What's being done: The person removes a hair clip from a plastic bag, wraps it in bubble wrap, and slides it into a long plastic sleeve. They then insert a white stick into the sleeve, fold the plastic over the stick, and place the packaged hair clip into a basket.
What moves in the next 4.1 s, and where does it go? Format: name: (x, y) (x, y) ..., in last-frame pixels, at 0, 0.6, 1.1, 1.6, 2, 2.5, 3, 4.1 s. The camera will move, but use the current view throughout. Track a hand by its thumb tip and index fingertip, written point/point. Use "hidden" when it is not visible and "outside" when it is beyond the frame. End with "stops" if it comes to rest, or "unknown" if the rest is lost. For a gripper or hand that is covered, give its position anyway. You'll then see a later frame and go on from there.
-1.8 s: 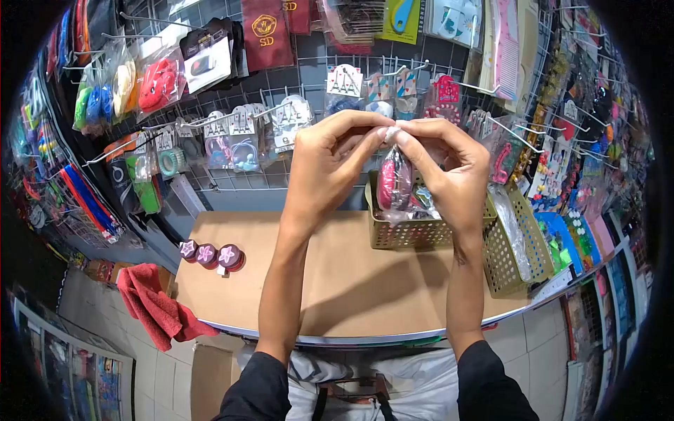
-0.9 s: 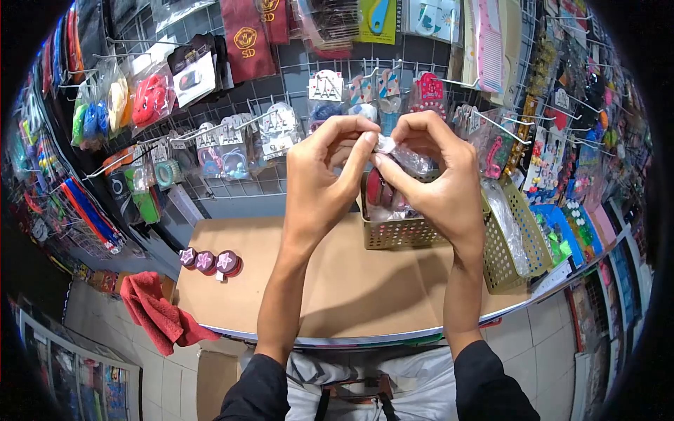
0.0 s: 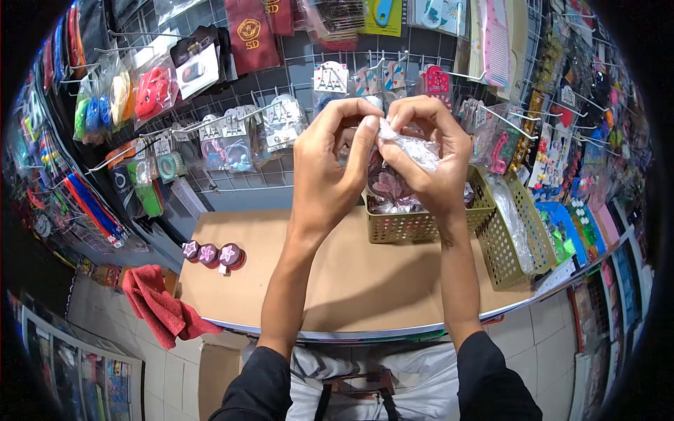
maroon flower hair clip in clear wrapping: (392, 174) (378, 173) (395, 149) (379, 165) (379, 170) (381, 178) (392, 174) (405, 185)
left hand: (372, 123)/(370, 112) (363, 118)/(363, 104) (363, 135)/(358, 118) (367, 130)/(329, 123) (362, 134)/(352, 116) (371, 137)/(370, 132) (376, 126)/(379, 130) (385, 144)/(389, 133)
right hand: (381, 143)/(394, 122) (374, 140)/(379, 116) (379, 149)/(381, 122) (377, 150)/(385, 127) (379, 151)/(384, 129) (380, 153)/(384, 126) (390, 153)/(388, 130) (398, 157)/(403, 137)

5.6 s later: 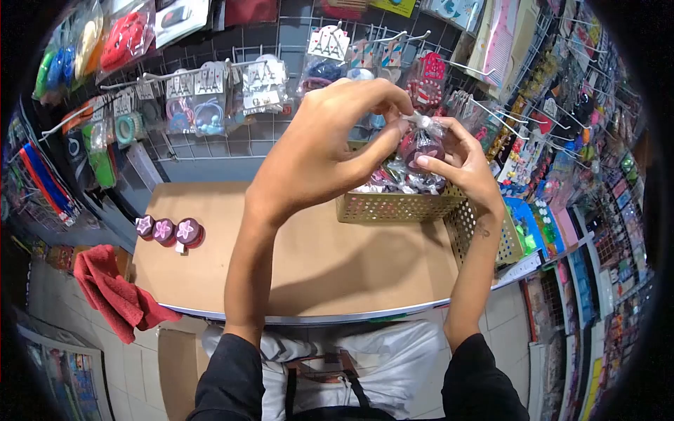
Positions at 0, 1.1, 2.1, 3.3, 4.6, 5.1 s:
maroon flower hair clip in clear wrapping: (422, 148) (365, 179) (372, 182) hidden hidden hidden
long clear plastic sleeve: hidden hidden hidden (480, 207) (395, 65) (343, 93)
left hand: (404, 132)/(406, 109) (356, 176)/(344, 157) (348, 175)/(347, 173) (348, 197)/(346, 175) (376, 21)/(382, 65) (327, 45)/(326, 78)
right hand: (421, 161)/(427, 126) (372, 189)/(370, 176) (375, 194)/(374, 179) (481, 199)/(494, 208) (383, 107)/(404, 92) (362, 86)/(359, 86)

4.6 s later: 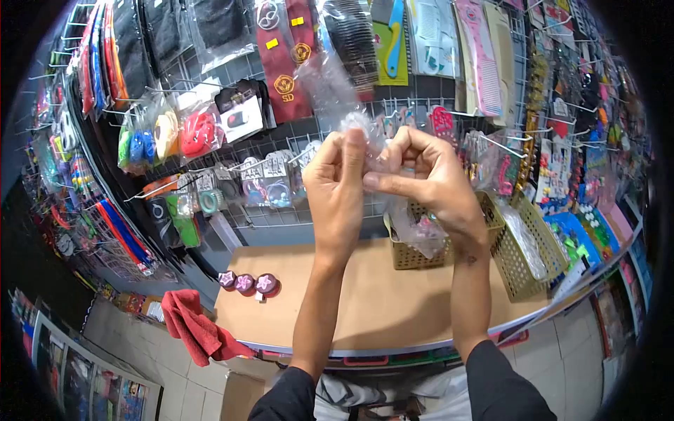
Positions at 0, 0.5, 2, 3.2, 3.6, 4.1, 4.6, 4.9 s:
long clear plastic sleeve: (374, 153) (360, 172) (365, 150) (374, 141) (356, 131) (380, 131) (416, 111) (406, 118)
left hand: (353, 133)/(369, 153) (342, 142)/(349, 163) (351, 145)/(348, 136) (382, 157)/(372, 154) (351, 151)/(341, 134) (379, 170)/(371, 166) (403, 180)/(391, 159) (403, 172)/(395, 161)
right hand: (372, 181)/(386, 166) (370, 164)/(370, 164) (378, 173)/(383, 161) (382, 171)/(385, 163) (391, 147)/(384, 141) (411, 134)/(403, 129) (434, 127)/(427, 120) (426, 125)/(420, 121)

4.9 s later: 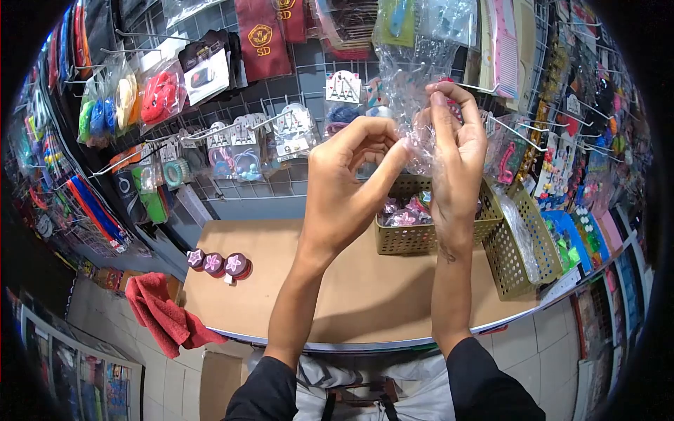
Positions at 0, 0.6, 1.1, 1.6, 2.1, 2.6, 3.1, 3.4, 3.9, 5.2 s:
long clear plastic sleeve: (416, 79) (438, 74) (440, 72) (465, 78) (441, 80) (407, 109) (423, 173) (422, 196) (386, 192) (326, 78)
left hand: (407, 149)/(395, 134) (396, 140)/(389, 126) (382, 131)/(375, 115) (379, 132)/(370, 117) (399, 135)/(388, 126) (400, 140)/(380, 152) (414, 163)/(393, 153) (395, 132)/(388, 142) (392, 132)/(389, 148) (302, 106)/(292, 100)
right hand: (442, 92)/(432, 87) (452, 93)/(448, 86) (424, 103)/(434, 99) (430, 105)/(441, 110) (462, 94)/(445, 78) (418, 103)/(416, 99) (422, 111)/(415, 121) (424, 118)/(415, 123) (458, 104)/(435, 110) (379, 153)/(385, 102)

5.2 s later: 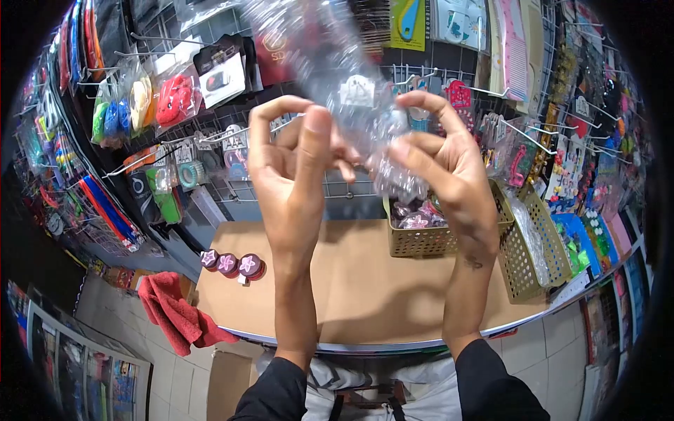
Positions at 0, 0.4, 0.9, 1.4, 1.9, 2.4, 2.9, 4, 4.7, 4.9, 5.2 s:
long clear plastic sleeve: (342, 84) (341, 90) (279, 165) (203, 250) (228, 272) (278, 251) (286, 260) (330, 278) (379, 330) (377, 320) (384, 333)
left hand: (321, 112)/(310, 105) (374, 130)/(373, 130) (338, 202)/(328, 177) (279, 259)/(278, 265) (265, 269)/(275, 264) (326, 306)/(306, 273) (345, 336)/(329, 313) (340, 320)/(339, 314) (360, 334)/(357, 333) (358, 320)/(356, 323) (361, 332)/(360, 328)
right hand: (394, 157)/(399, 107) (420, 133)/(424, 100) (415, 177)/(420, 143) (371, 311)/(380, 296) (363, 348)/(367, 347) (367, 328)/(366, 306) (361, 342)/(370, 321) (379, 356)/(381, 329) (384, 334)/(390, 328) (385, 335)/(392, 328) (399, 319)/(399, 306)

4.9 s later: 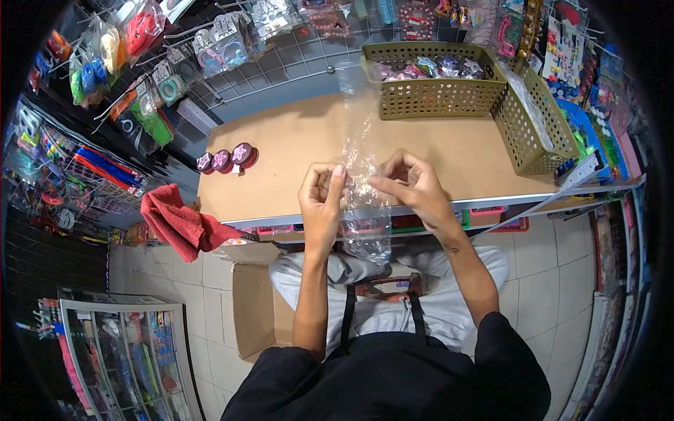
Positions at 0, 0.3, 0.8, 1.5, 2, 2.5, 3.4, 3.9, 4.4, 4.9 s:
long clear plastic sleeve: (363, 168) (374, 184) (373, 186) (366, 201) (366, 212) (371, 226) (379, 222) (373, 227) (325, 181) (322, 168)
left hand: (343, 170)/(342, 175) (349, 184)/(348, 181) (359, 180)/(355, 183) (345, 167)/(347, 172) (357, 168)/(362, 185) (370, 188)/(369, 198) (375, 197)/(372, 202) (371, 194)/(369, 200) (277, 141)/(298, 146) (319, 153)/(324, 153)
right hand: (374, 184)/(382, 178) (387, 165)/(386, 153) (379, 169)/(383, 150) (386, 159)/(380, 158) (394, 135)/(389, 133) (373, 164)/(373, 157) (397, 131)/(393, 133) (379, 166)/(381, 168) (370, 231)/(370, 216) (377, 208)/(382, 190)

